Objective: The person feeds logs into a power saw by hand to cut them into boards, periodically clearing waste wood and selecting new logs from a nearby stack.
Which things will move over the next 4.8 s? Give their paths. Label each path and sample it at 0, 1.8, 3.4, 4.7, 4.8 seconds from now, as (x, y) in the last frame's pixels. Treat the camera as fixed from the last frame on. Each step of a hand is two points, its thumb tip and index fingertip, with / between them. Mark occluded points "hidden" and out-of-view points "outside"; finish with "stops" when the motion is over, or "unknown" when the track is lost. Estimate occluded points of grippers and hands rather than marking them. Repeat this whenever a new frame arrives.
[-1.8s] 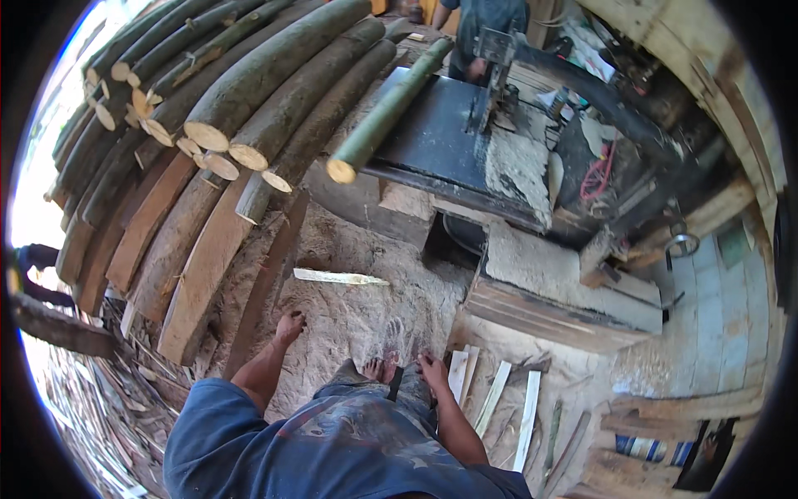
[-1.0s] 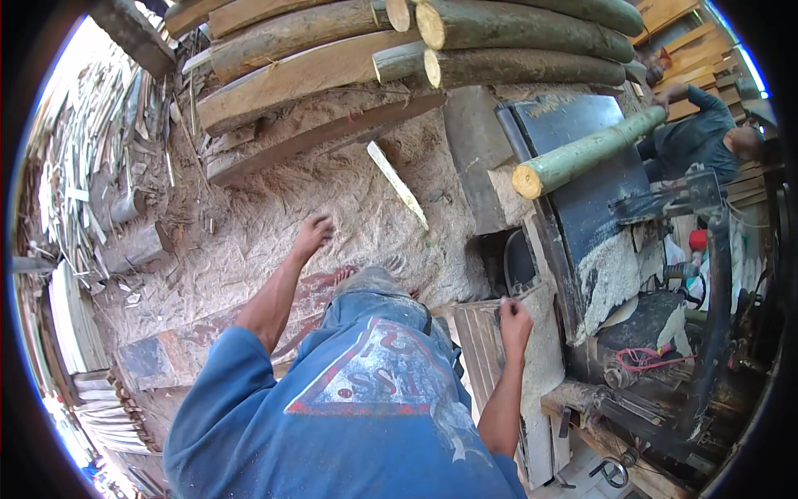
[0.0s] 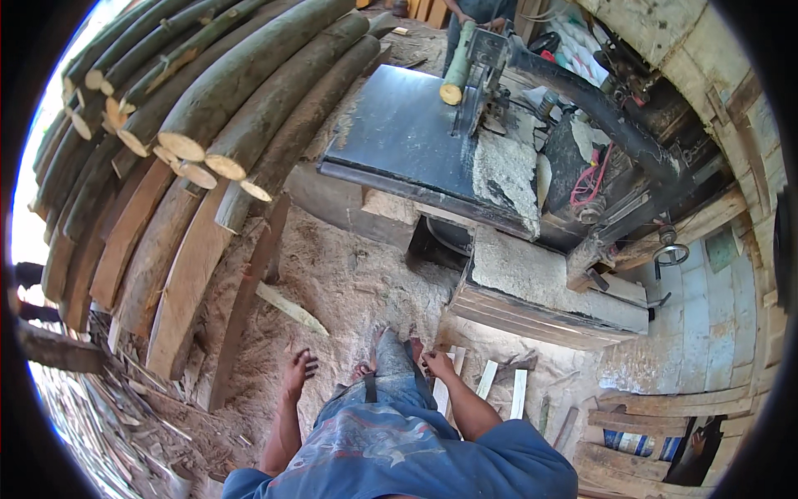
smooth green log: (459, 65) (422, 189) (463, 84) stops
left hand: (305, 353)/(307, 350) (381, 291)/(385, 297) (482, 414)/(491, 410) (269, 336)/(269, 333) (269, 320)/(269, 317)
right hand: (420, 355)/(422, 359) (398, 291)/(414, 285) (465, 454)/(476, 445) (433, 374)/(436, 370) (428, 376)/(431, 373)

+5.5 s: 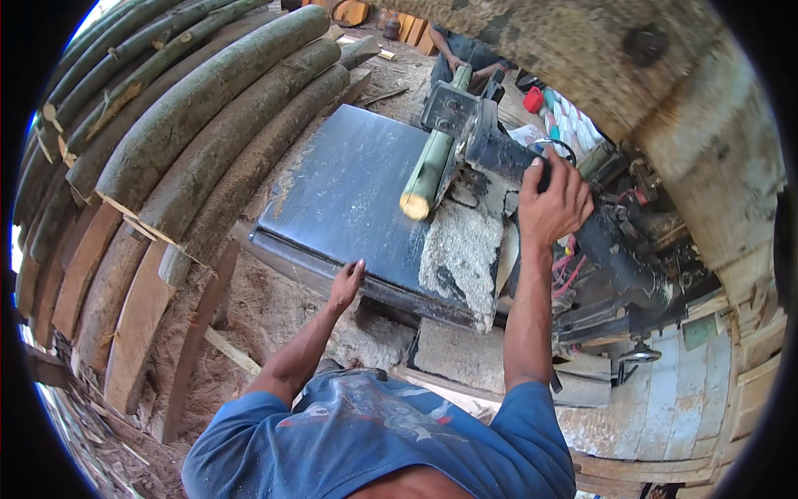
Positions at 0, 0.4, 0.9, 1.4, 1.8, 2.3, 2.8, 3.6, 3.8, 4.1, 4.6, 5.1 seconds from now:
smooth green log: (433, 160) (415, 201) (395, 277) (345, 455) outside outside (367, 178) (367, 178) (367, 178) (367, 178) (395, 198) (342, 298)
bark-backed wood slab: hidden hidden hidden hidden hidden (265, 445) (234, 388) hidden hidden hidden hidden hidden
left hand: (362, 262)/(362, 266) (380, 235)/(380, 239) (356, 344)/(354, 335) (323, 452)/(322, 433) outside/(294, 486) outside outside unknown
right hand: (549, 161)/(556, 153) (533, 154)/(545, 149) (370, 332)/(390, 320) (333, 443)/(357, 422) outside/(328, 484) outside/(291, 493) (298, 340)/(272, 334) outside (273, 466)/(274, 450) (353, 421)/(354, 419) (387, 260)/(407, 255) (333, 346)/(360, 333)

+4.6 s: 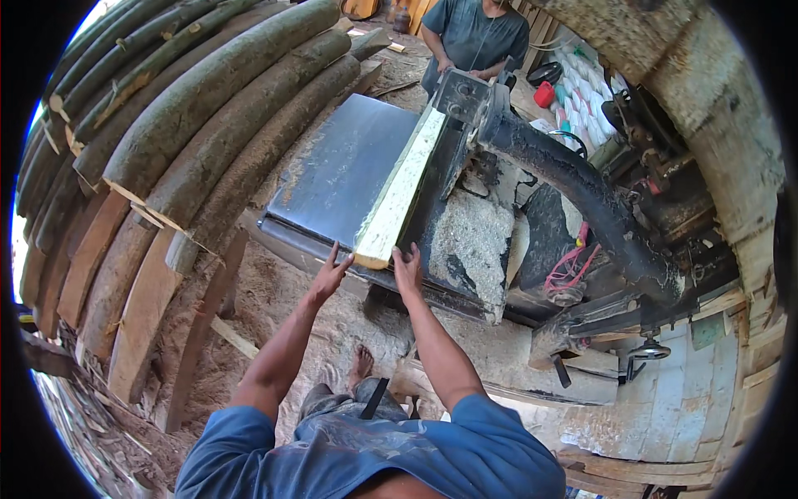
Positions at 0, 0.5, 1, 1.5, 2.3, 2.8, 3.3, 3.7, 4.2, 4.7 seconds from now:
smooth green log: (403, 185) (346, 284) (287, 469) outside (215, 404) (215, 404) (215, 404) (215, 404) (378, 219) (319, 379)
bark-backed wood slab: hidden hidden hidden (322, 424) (400, 366) (265, 453) hidden hidden hidden hidden
left hand: (352, 257)/(335, 243) (320, 337)/(314, 323) (288, 430)/(289, 408) (263, 493)/(264, 472) (363, 355)/(355, 339) (305, 477)/(307, 471) unknown
right hand: (394, 250)/(414, 245) (338, 337)/(366, 324) (306, 435)/(332, 416) (282, 485)/(308, 479) outside (412, 475)/(409, 479) outside (378, 336)/(376, 334) (387, 278)/(405, 282) (352, 385)/(366, 372)

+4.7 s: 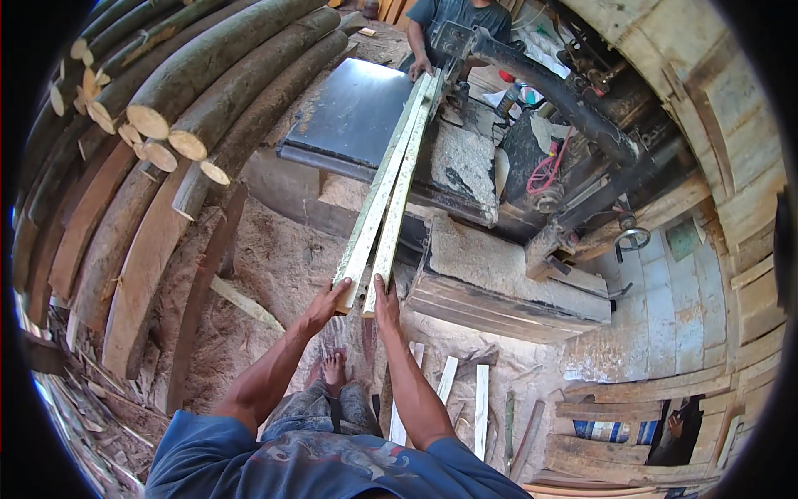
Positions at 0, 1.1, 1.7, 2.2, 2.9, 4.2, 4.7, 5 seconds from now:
smooth green log: (384, 190) (395, 180) (395, 180) (395, 180) (422, 116) hidden hidden hidden
pale sawn board: hidden (378, 350) (453, 464) (453, 409) stops
narrow pale sawn board: hidden hidden hidden hidden hidden (424, 405) (440, 403) (440, 403)
thin wide wood slab: hidden hidden hidden hidden hidden (396, 409) outside outside
left hand: (346, 281)/(344, 281) (360, 255)/(338, 251) (343, 432)/(340, 424) (292, 319)/(284, 315) (401, 175)/(388, 180) (402, 478)/(403, 468) outside outside
right hand: (380, 276)/(388, 273) (355, 481)/(367, 475) outside (389, 380)/(387, 381) (398, 193)/(408, 196) outside/(439, 493) outside/(303, 494) unknown

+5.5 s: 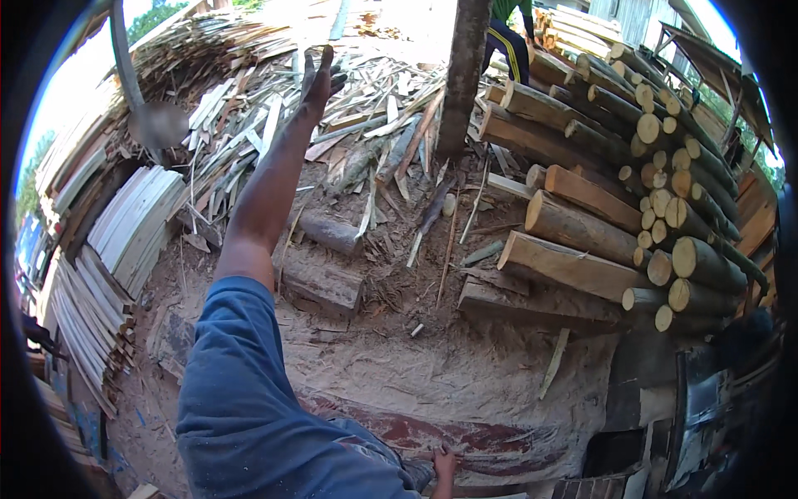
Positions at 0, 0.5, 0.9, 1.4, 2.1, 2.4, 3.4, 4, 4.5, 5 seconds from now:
knotty green log: hidden (743, 355) (743, 355) (743, 355) (743, 355) (743, 355) (743, 355) (745, 388) (730, 396) (710, 409)
left hand: (329, 49)/(314, 56) (455, 430)/(439, 430) (605, 348)/(599, 348) (616, 389)/(607, 389) (602, 413)/(589, 422) (550, 383)/(545, 370) (681, 408)/(671, 397) (672, 422)/(669, 404) (652, 428)/(651, 409) (627, 438)/(630, 417)
right hand: (436, 447)/(445, 447) outside (570, 474)/(563, 477) (684, 415)/(690, 414) (609, 445)/(604, 444) (567, 464)/(559, 468) unknown

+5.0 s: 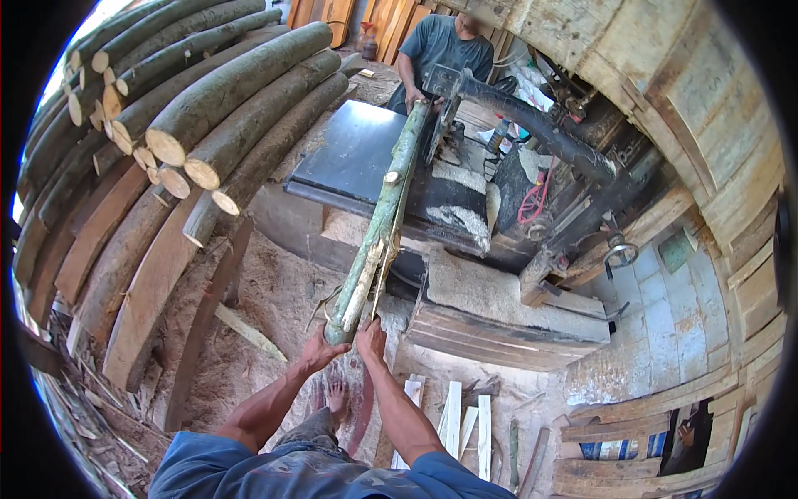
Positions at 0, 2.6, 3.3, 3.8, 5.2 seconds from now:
knotty green log: (378, 225) (415, 132) (405, 155) (398, 179) (365, 283)
left hand: (349, 348)/(327, 321) (304, 362)/(301, 360) (388, 202)/(366, 203) (368, 271)/(351, 260) (338, 398)/(321, 371)
right hand: (368, 317)/(370, 321) (369, 334)/(370, 331) (395, 191)/(415, 197) (369, 239)/(389, 238) (405, 377)/(406, 377)

